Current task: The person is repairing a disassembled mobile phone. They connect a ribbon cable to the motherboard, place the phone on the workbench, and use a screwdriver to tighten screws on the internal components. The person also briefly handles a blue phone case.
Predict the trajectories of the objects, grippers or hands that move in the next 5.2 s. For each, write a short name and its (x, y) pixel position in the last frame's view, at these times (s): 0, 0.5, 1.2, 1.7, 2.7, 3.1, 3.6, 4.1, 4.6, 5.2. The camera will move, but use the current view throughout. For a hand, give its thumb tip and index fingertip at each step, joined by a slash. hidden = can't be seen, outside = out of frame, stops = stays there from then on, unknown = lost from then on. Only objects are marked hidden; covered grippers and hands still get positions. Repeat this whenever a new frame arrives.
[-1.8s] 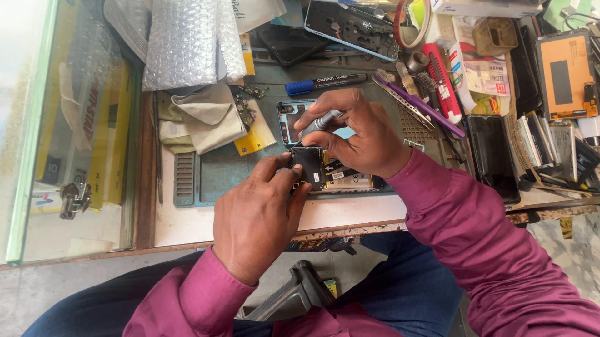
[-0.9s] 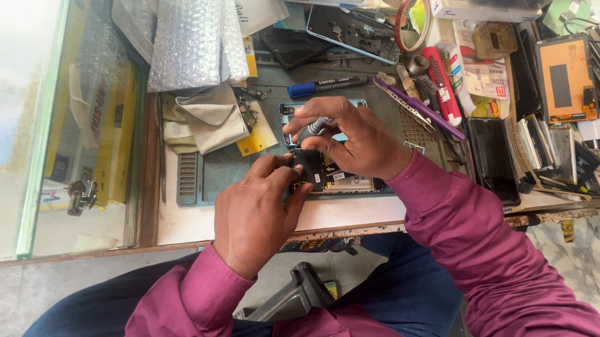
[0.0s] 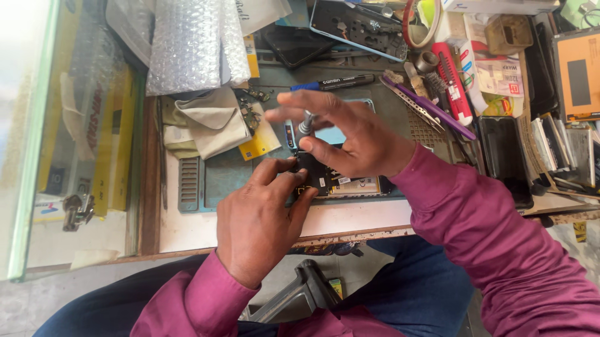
grey precision screwdriver: (306, 127) (307, 126) (301, 127) (304, 126) (303, 127) (310, 122) (350, 78) (347, 79) (350, 78) (346, 91)
right hand: (301, 147)/(289, 102) (294, 148)/(289, 103) (299, 145)/(289, 94) (300, 147)/(296, 98) (298, 147)/(291, 98) (307, 138)/(305, 83) (337, 93)/(346, 32) (331, 96)/(347, 34) (331, 90)/(347, 34) (328, 110)/(348, 48)

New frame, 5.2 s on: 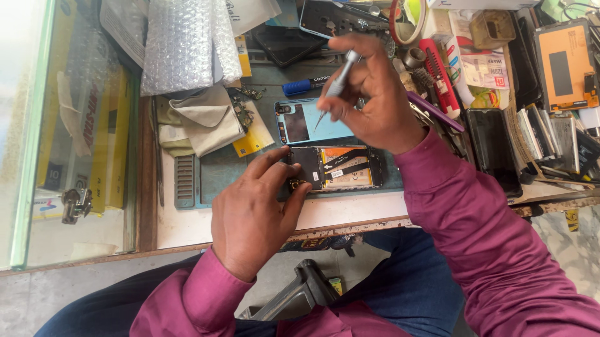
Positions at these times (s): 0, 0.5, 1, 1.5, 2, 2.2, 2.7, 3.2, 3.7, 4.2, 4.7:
grey precision screwdriver: (337, 87) (321, 123) (320, 123) (318, 120) (324, 126) (316, 152) (311, 163) (304, 172) stops
left hand: (305, 186)/(294, 172) (301, 176)/(292, 165) (294, 172)/(294, 164) (293, 169)/(290, 164) (281, 169)/(277, 164) (268, 166)/(265, 163) (273, 169)/(270, 167) stops
right hand: (320, 107)/(337, 45) (312, 150)/(318, 87) (312, 152)/(319, 91) (313, 143)/(322, 88) (317, 153)/(326, 96) (309, 179)/(312, 129) (304, 191)/(299, 149) (307, 196)/(288, 158) (304, 195)/(292, 159) (306, 196)/(286, 158) (299, 197)/(279, 158)

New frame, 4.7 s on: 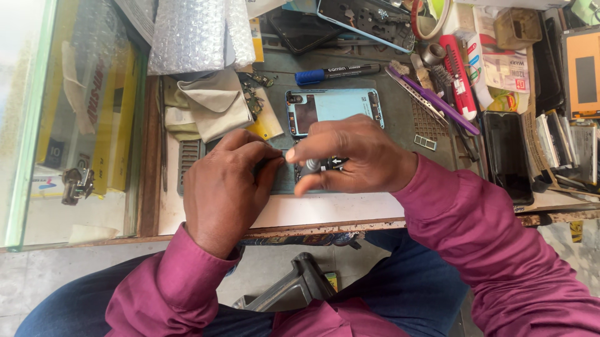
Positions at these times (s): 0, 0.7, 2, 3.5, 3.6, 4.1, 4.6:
grey precision screwdriver: (311, 167) (308, 164) (330, 120) (326, 132) (322, 138) (317, 145) (316, 143)
left hand: (278, 161)/(274, 157) (276, 161)/(272, 159) (286, 162)/(278, 157) (285, 161)/(285, 151) (286, 165)/(285, 150) (291, 174)/(286, 153) (291, 172)/(283, 159)
right hand: (305, 191)/(287, 149) (306, 190)/(289, 148) (320, 142)/(335, 89) (314, 152)/(318, 106) (310, 155)/(311, 109) (305, 166)/(299, 123) (311, 167)/(296, 120)

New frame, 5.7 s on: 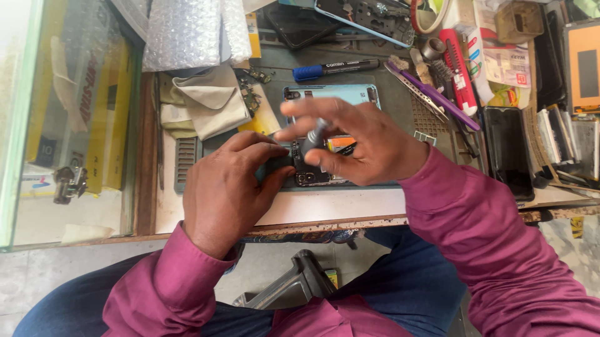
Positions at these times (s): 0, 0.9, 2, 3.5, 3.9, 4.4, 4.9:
grey precision screwdriver: (313, 139) (316, 140) (314, 144) (377, 83) (391, 88) stops
blue phone back cover: (331, 102) (331, 102) (331, 102) (331, 102) (335, 113) (340, 111) (344, 123)
left hand: (291, 170)/(281, 155) (290, 170)/(281, 155) (290, 171)/(282, 155) (300, 187)/(295, 159) stops
right hand: (303, 162)/(289, 108) (304, 167)/(294, 120) (304, 169)/(289, 132) (368, 93)/(366, 78) (355, 109)/(358, 89) (352, 118)/(365, 92) (365, 126)/(362, 111)

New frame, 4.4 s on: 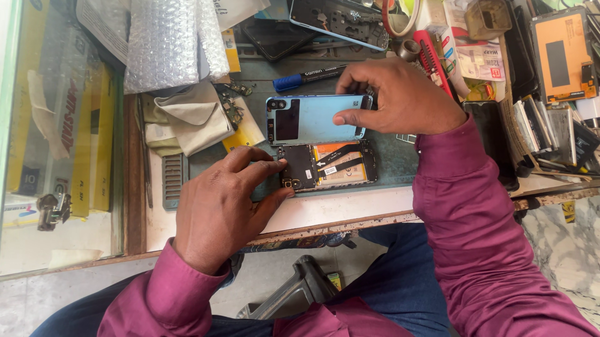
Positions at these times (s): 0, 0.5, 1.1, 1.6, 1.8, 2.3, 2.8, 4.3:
grey precision screwdriver: (366, 92) (366, 92) (366, 92) (366, 92) (366, 92) (366, 92) hidden (413, 55)
blue phone back cover: (318, 119) (322, 129) (325, 155) (321, 147) (321, 148) (321, 148) (314, 106) (309, 118)
opened phone with exposed battery: (328, 166) (328, 165) (326, 178) (324, 171) (323, 172) (322, 172) (325, 155) (325, 157)
left hand: (287, 193)/(280, 166) (288, 193)/(281, 166) (291, 196)/(275, 172) (276, 175)/(267, 164) (276, 175)/(268, 164) (279, 178)/(267, 163) (281, 183)/(271, 162) (293, 185)/(291, 158)
right hand: (337, 122)/(347, 96) (350, 129)/(345, 115) (352, 183)/(337, 144) (346, 185)/(330, 138) (344, 186)/(326, 135) (339, 181)/(323, 134) (323, 102)/(323, 75) (403, 79)/(413, 60)

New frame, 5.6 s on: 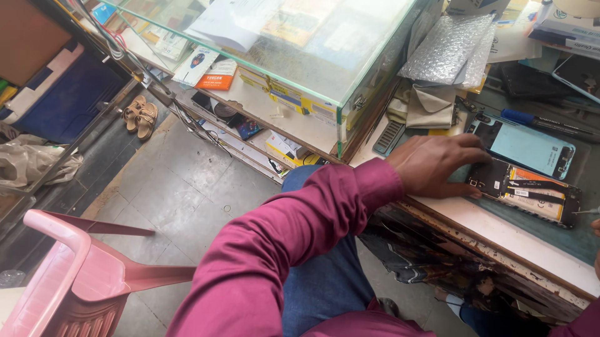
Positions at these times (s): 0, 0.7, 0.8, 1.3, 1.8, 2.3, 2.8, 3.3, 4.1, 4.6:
grey precision screwdriver: (591, 212) outside outside (596, 212) (592, 212) stops
opened phone with exposed battery: (524, 191) (515, 188) (506, 190) (490, 186) stops
left hand: (476, 194)/(486, 156) (468, 194)/(482, 151) (461, 195)/(478, 152) (448, 188)/(466, 151) stops
right hand: (581, 221)/outside (597, 215)/outside outside (569, 218)/outside (564, 217)/outside (566, 223)/outside (577, 218)/outside (596, 221)/outside stops

